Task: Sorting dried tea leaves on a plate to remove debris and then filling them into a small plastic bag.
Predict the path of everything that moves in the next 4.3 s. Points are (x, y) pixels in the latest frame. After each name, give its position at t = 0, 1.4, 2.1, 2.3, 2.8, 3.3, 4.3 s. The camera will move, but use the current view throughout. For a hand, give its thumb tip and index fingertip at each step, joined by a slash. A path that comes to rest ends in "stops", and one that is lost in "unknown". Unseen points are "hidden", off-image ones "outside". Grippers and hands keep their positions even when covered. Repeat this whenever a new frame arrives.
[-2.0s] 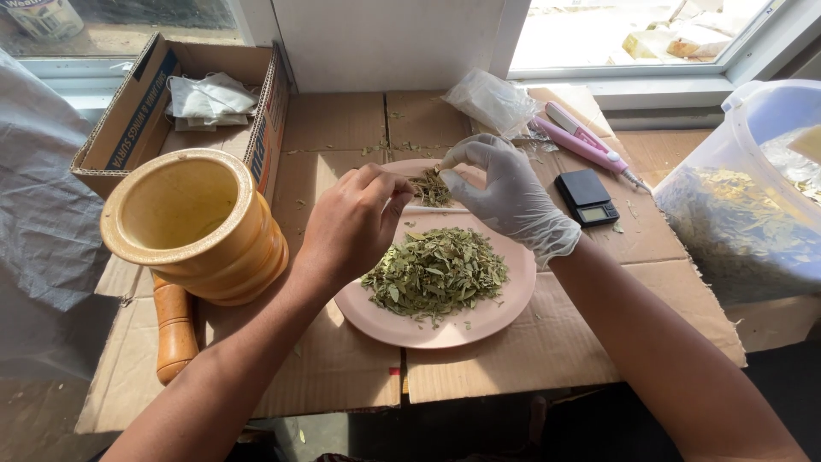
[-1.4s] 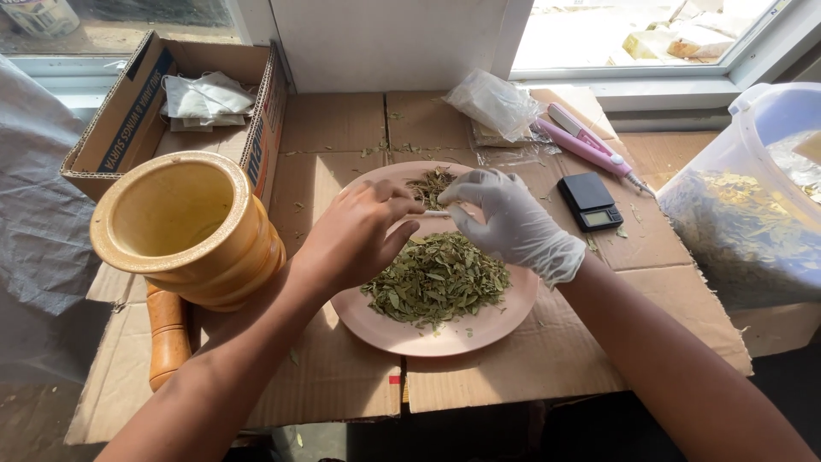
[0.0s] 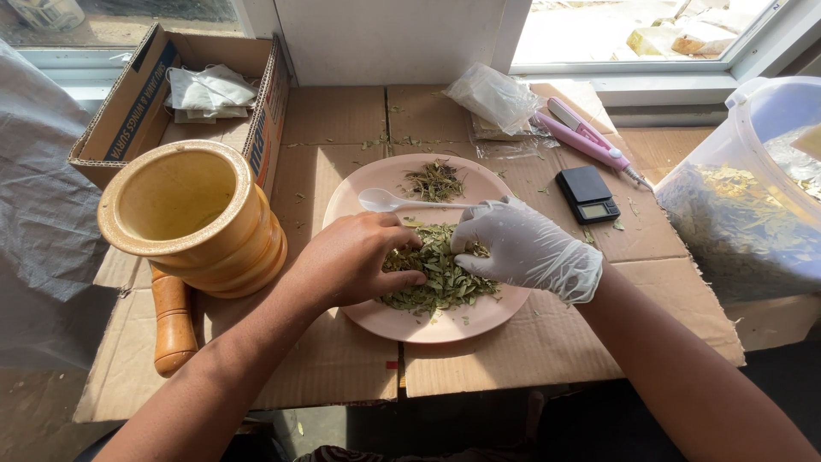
left hand: (420, 278)/(414, 247) (417, 277)/(424, 275) (420, 237)/(424, 232) (418, 232)/(422, 227) (421, 235)/(426, 230) (426, 228)/(427, 225) (419, 233)/(424, 223)
right hand: (458, 263)/(464, 259) (461, 247)/(464, 242) (443, 232)/(439, 227) (439, 233)/(435, 226) (433, 235)/(430, 223) (434, 229)/(432, 223) (436, 227)/(433, 222)

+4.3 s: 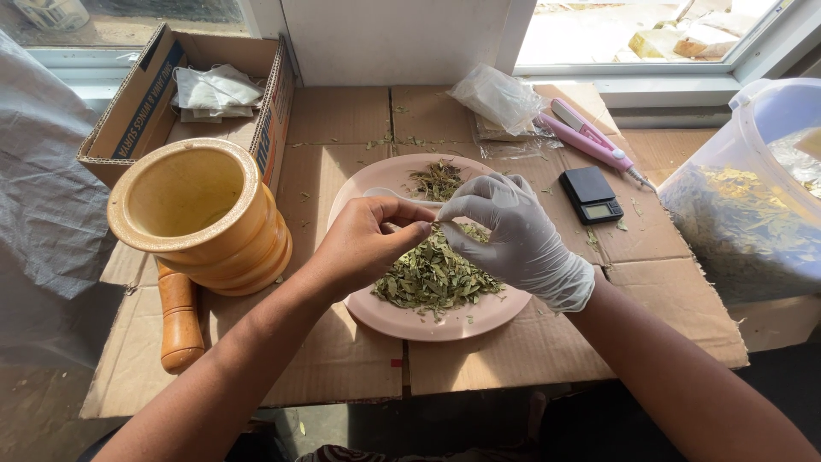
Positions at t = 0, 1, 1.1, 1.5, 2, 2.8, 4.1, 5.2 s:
left hand: (424, 232)/(429, 222) (416, 243)/(422, 222) (418, 251)/(425, 225) (405, 323)/(412, 266) (403, 306)/(404, 269) (415, 309)/(420, 268) (384, 258)/(389, 234) (394, 279)/(407, 251)
right hand: (441, 226)/(438, 220) (470, 223)/(447, 208) (471, 253)/(447, 226) (476, 306)/(444, 269) (486, 300)/(459, 277) (451, 304)/(430, 255) (462, 230)/(449, 207) (463, 262)/(445, 239)

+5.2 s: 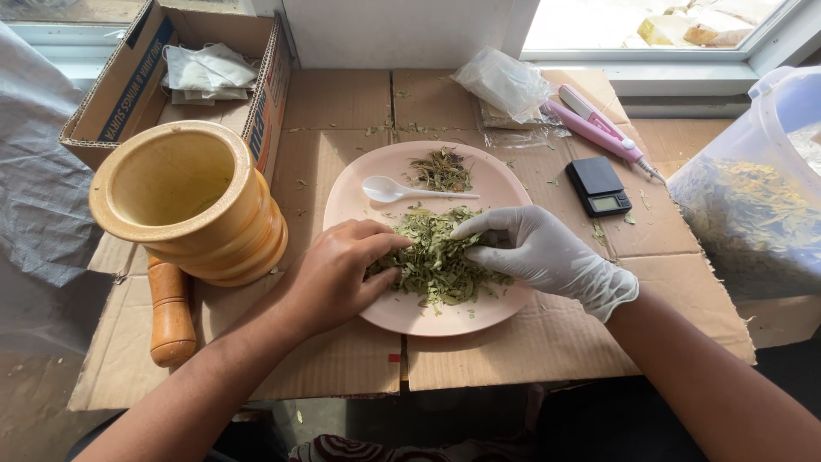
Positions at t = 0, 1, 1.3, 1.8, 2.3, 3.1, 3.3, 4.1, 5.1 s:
left hand: (394, 271)/(408, 243) (427, 254)/(434, 244) (422, 254)/(430, 241) (431, 257)/(430, 242) (436, 254)/(434, 245) (424, 242)/(422, 236) (431, 244)/(430, 240) (411, 239)/(411, 229) (413, 279)/(410, 244)
right hand: (465, 255)/(447, 231) (450, 246)/(436, 218) (450, 242)/(432, 215) (454, 227)/(434, 208) (435, 229)/(420, 212) (448, 246)/(436, 213) (441, 252)/(429, 233) (450, 176)/(450, 173) (458, 266)/(443, 250)

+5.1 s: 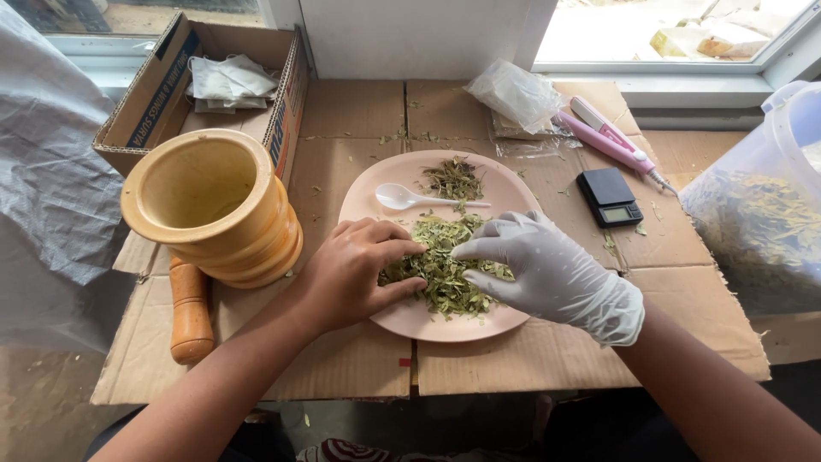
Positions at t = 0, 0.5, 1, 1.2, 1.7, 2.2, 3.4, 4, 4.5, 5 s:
left hand: (422, 286)/(420, 251) (411, 259)/(415, 253) (433, 252)/(434, 248) (432, 251)/(431, 246) (418, 241)/(415, 244) (415, 263)/(411, 259) (397, 274)/(394, 258) (431, 287)/(426, 235) (413, 256)/(418, 231) (411, 294)/(409, 249)
right hand: (467, 274)/(452, 258) (462, 268)/(448, 248) (440, 263)/(434, 253) (441, 261)/(435, 246) (449, 242)/(445, 234) (467, 182)/(469, 174) (475, 247)/(460, 214) (464, 246)/(446, 232) (477, 241)/(462, 215) (453, 289)/(437, 240)

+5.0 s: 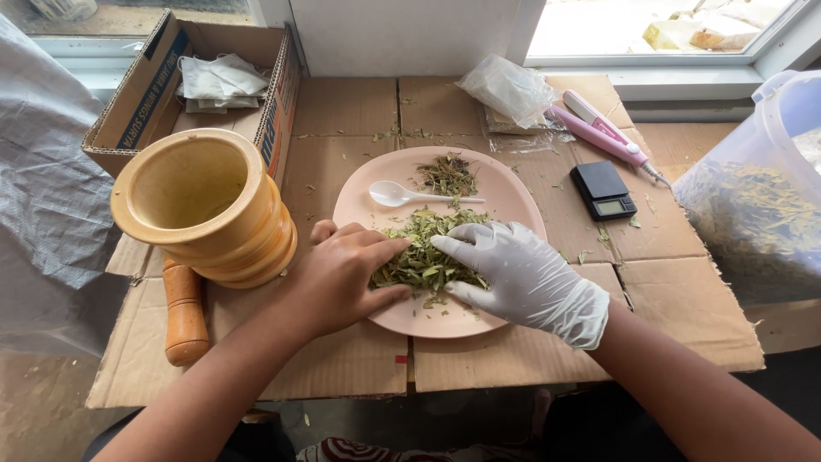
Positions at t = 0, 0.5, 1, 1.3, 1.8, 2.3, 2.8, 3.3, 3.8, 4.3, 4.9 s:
pile of dried green tea leaves: (431, 254) (433, 256) (441, 256) (446, 256) (446, 256) (447, 257) (446, 257) (451, 258) (452, 258) (438, 259) (438, 259)
left hand: (408, 292)/(406, 246) (422, 282)/(422, 244) (412, 272)/(410, 247) (414, 272)/(417, 250) (413, 271)/(416, 249) (411, 270)/(414, 249) (409, 272)/(414, 251) (444, 267)/(444, 240) (448, 265)/(446, 256) (420, 233)/(420, 227) (429, 240)/(428, 234)
right hand: (450, 286)/(433, 237) (459, 267)/(438, 242) (453, 241)/(436, 219) (458, 228)/(444, 216) (466, 225)/(450, 214) (473, 224)/(445, 213) (473, 234)/(441, 208) (469, 249)/(438, 221) (454, 253)/(419, 223) (437, 257)/(431, 225) (436, 250)/(434, 240)

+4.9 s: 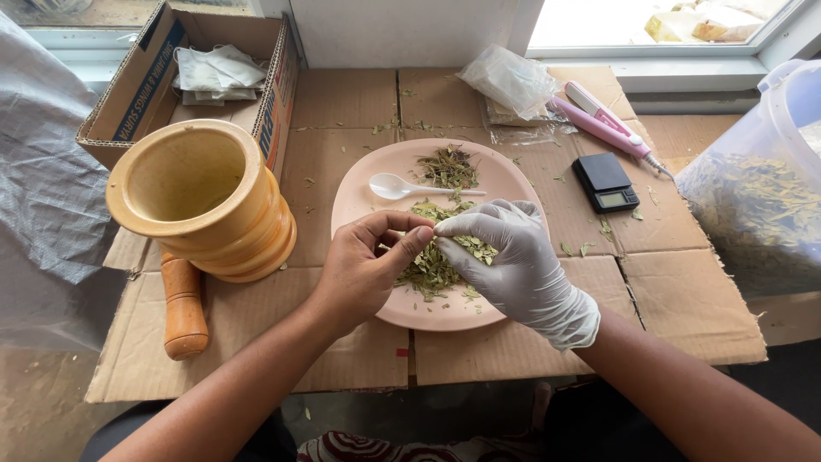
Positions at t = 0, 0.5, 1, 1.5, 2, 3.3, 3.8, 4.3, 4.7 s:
left hand: (430, 232)/(428, 226) (383, 227)/(397, 216) (399, 268)/(395, 235) (398, 267)/(405, 243) (396, 252)/(401, 235) (400, 250)/(407, 228) (400, 255)/(403, 243) (443, 281)/(439, 214) (427, 265)/(432, 238)
right hand: (437, 243)/(436, 233) (463, 171)/(457, 158) (455, 239)/(439, 215) (449, 259)/(430, 234) (462, 226)/(445, 205) (430, 280)/(422, 268) (442, 262)/(428, 251) (490, 271)/(465, 223) (487, 255)/(460, 225)

